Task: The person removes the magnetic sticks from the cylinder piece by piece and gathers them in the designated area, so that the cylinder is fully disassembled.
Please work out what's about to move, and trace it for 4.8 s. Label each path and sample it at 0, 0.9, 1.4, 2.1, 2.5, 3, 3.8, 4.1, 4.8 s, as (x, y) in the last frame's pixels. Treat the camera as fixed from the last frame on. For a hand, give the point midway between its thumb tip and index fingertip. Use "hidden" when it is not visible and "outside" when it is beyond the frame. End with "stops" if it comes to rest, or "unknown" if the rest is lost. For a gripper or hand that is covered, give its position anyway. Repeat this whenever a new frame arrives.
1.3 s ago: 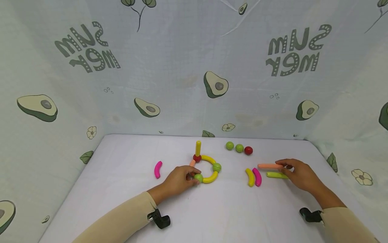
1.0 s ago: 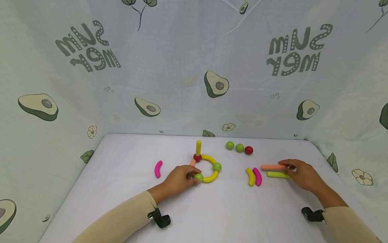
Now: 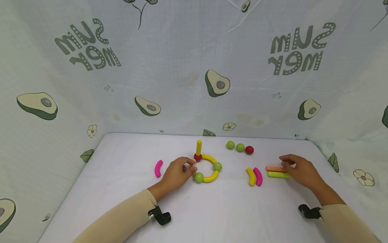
yellow straight magnetic stick: (199, 148) (199, 148) (199, 148) (199, 148) (202, 143) (213, 146) (237, 154) (247, 156) (269, 160)
left hand: (203, 168) (204, 157) stops
right hand: (290, 163) (231, 151) (212, 152) (206, 155) (208, 151) (222, 152) (250, 158) (261, 160) (284, 164)

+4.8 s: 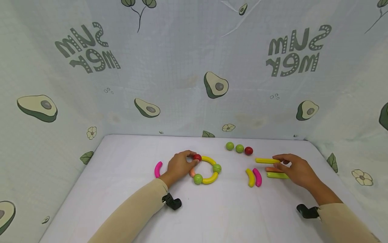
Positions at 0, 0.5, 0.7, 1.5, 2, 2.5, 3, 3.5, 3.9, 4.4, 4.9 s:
yellow straight magnetic stick: (267, 161) (276, 163) stops
peach curved magnetic stick: (192, 171) (192, 171) (192, 171) (192, 171) (192, 171) (192, 168) (193, 169) (191, 171) (187, 175) (179, 170) (167, 167)
left hand: (204, 160) (204, 160) (204, 160) (204, 159) (201, 163) (201, 172) (203, 174) (201, 176) (197, 179) (188, 173) (176, 169)
right hand: (282, 164) (292, 165) (294, 166) (285, 161) (242, 166) (218, 177) stops

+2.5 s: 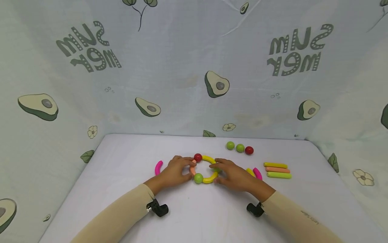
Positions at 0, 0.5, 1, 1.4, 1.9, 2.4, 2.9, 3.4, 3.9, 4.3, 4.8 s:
peach curved magnetic stick: (192, 167) (193, 168) (192, 170) (188, 174) (179, 169) (168, 166) (159, 165) (153, 167) stops
left hand: (201, 172) (203, 174) (202, 175) (198, 178) (189, 172) (177, 168) (167, 168) (160, 169) (161, 172) (166, 169) (192, 179)

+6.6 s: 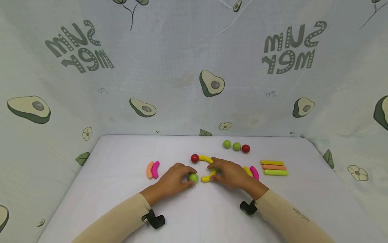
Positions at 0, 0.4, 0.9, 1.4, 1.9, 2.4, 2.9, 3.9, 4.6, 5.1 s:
green magnetic ball: (193, 178) (186, 171) (173, 158) (165, 151) (160, 145) (157, 144) stops
yellow curved magnetic stick: (209, 178) (209, 178) (209, 178) (209, 178) (209, 178) (209, 178) (209, 178) (209, 178) (201, 181) (197, 178)
green magnetic ball: (216, 169) (216, 169) (216, 169) (216, 169) (216, 169) (216, 169) (216, 169) (216, 169) (212, 173) (208, 174)
left hand: (202, 180) (194, 173) (182, 160) (173, 152) (167, 147) (164, 145) (162, 145) (160, 143) (188, 167) (201, 180)

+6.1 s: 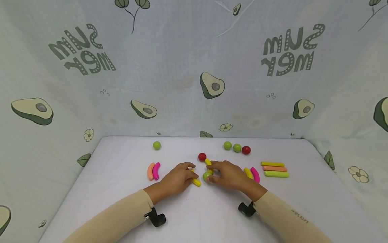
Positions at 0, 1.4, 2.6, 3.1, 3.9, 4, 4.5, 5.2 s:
yellow curved magnetic stick: (195, 180) (191, 179) (162, 167) (150, 166) (145, 171) stops
left hand: (202, 180) (202, 182) (171, 169) (159, 169) (152, 173) (152, 174) (157, 171) (194, 180)

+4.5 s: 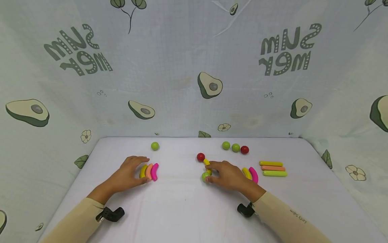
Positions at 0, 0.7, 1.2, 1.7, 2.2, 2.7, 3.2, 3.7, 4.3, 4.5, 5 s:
green magnetic ball: (206, 177) (203, 180) (202, 180) (202, 180) (201, 186) (188, 175) (174, 163) (160, 153) (151, 148) (148, 147) (145, 145)
yellow curved magnetic stick: (207, 164) (207, 168) (208, 169) (207, 170) (207, 171) stops
left hand: (155, 172) (192, 180) (209, 182) (210, 183) (209, 187) (197, 176) (182, 162) (167, 153) (158, 148) (156, 147) (151, 146)

